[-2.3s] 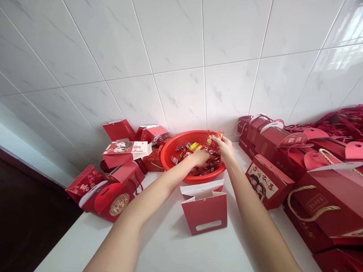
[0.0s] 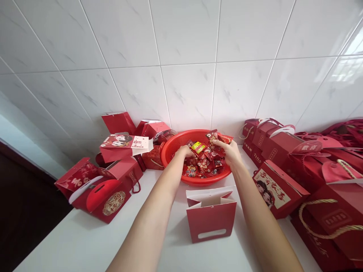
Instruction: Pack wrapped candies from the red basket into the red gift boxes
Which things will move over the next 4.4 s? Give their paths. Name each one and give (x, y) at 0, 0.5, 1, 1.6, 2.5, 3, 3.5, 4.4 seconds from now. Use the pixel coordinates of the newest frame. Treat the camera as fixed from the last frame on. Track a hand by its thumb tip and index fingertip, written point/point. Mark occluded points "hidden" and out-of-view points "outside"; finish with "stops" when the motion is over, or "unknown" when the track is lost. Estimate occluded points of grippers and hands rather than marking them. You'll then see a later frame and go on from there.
bunch of red wrapped candies: (218, 138) (217, 138) (219, 138) (222, 136) (222, 135) (224, 136) (227, 132) (252, 162)
left hand: (195, 157)/(192, 153) (203, 146)/(193, 149) (201, 141)/(197, 147) (204, 157)/(209, 152) (203, 145)/(202, 147) (210, 142)/(211, 150) (208, 148)/(205, 154) (206, 193)/(204, 196)
right hand: (212, 140)/(215, 137) (211, 140)/(213, 137) (212, 141)/(214, 138) (216, 137)/(221, 137) (216, 136)/(218, 134) (218, 136)/(220, 135) (221, 137)/(221, 133) (247, 190)/(245, 159)

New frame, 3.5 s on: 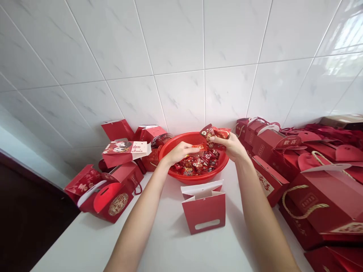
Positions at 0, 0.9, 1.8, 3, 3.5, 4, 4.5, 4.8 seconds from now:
bunch of red wrapped candies: (214, 134) (226, 159) (207, 175) (198, 186) (198, 188) (194, 184) (199, 187) hidden
left hand: (200, 149)/(199, 155) (197, 188)/(196, 192) (201, 206)/(200, 191) (201, 208)/(194, 196) (199, 207)/(200, 192) (198, 205)/(198, 193) (199, 208)/(205, 183) (201, 206)/(203, 188)
right hand: (209, 139)/(210, 136) (221, 180)/(222, 157) (205, 196)/(196, 177) (207, 193)/(203, 190) (209, 188)/(205, 190) (208, 184)/(206, 186) (210, 188)/(205, 188) (201, 191)/(202, 193)

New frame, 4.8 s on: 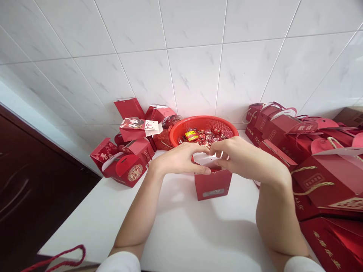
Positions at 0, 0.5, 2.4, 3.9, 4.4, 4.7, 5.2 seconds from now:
plain red gift box with oval window: (213, 181) (213, 178) (309, 57) hidden hidden hidden hidden
left hand: (213, 173)/(214, 160) (204, 165)/(216, 152) (180, 122)/(179, 106) (125, 119)/(123, 114) (137, 132)/(133, 121) (130, 127)/(133, 126) (128, 128)/(129, 124)
right hand: (213, 162)/(213, 164) (220, 157)/(216, 153) outside unknown

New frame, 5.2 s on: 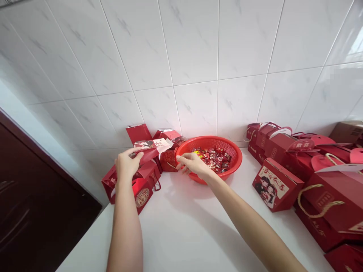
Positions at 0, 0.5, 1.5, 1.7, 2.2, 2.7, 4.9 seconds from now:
red and cream gift box with cartoon couple: (151, 149) (187, 136) (210, 192) (213, 198) (211, 193) stops
left hand: (141, 153)/(142, 149) (175, 159)/(174, 154) (212, 173)/(202, 181) (215, 180)/(200, 183) (207, 157)/(207, 161) (210, 171)/(209, 170) (206, 144)/(207, 145)
right hand: (177, 156)/(178, 162) (204, 129)/(198, 136) (213, 179)/(225, 182) (214, 170)/(218, 173) (215, 154)/(212, 155) (213, 156)/(213, 157) (235, 141)/(236, 142)

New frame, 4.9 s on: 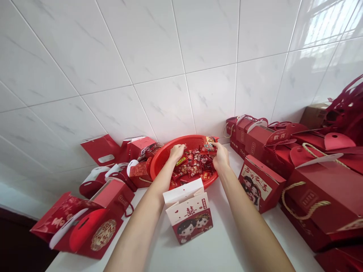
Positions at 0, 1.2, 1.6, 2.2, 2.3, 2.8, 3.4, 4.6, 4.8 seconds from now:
bunch of red and gold wrapped candies: (209, 144) (208, 146) (207, 146) (207, 145) (207, 145) (207, 144) (193, 151) (197, 159) (196, 163)
left hand: (185, 148)/(187, 149) (198, 164)/(200, 158) (199, 155)/(200, 152) (194, 174)/(196, 154) (193, 170)/(196, 156) (198, 137)/(197, 139) (192, 143)/(186, 144) (185, 199)/(187, 200) (182, 206)/(187, 200)
right hand: (212, 143)/(213, 143) (210, 143)/(211, 144) (210, 143)/(211, 143) (210, 143)/(211, 143) (210, 142)/(211, 143) (209, 142)/(211, 143) (193, 148)/(196, 147) (188, 175)/(192, 156) (191, 183)/(189, 160)

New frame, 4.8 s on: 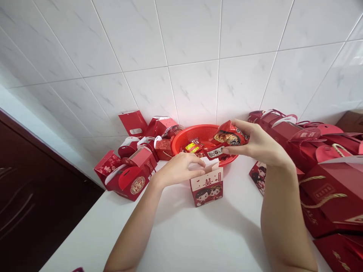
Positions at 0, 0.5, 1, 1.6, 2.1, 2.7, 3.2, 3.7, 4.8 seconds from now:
red and cream gift box with cartoon couple: (206, 185) (209, 188) (210, 191) (211, 191) (210, 193) (211, 193) (205, 169) (208, 163) (211, 142)
bunch of red and gold wrapped candies: (229, 138) (215, 150) (211, 165) (209, 170) (211, 174) hidden hidden hidden hidden
left hand: (206, 172)/(209, 169) (207, 182)/(210, 165) (204, 185)/(210, 173) (202, 188)/(208, 170) (202, 188)/(213, 170) (201, 191)/(212, 171) (192, 153)/(199, 135) (189, 144)/(193, 141) (179, 133)/(183, 125)
right hand: (223, 151)/(221, 135) (212, 162)/(206, 147) (213, 172)/(205, 166) (216, 173)/(205, 170) (212, 177)/(202, 180) (205, 188)/(208, 188) (216, 149)/(213, 135) (219, 133)/(207, 142) (231, 112)/(232, 126)

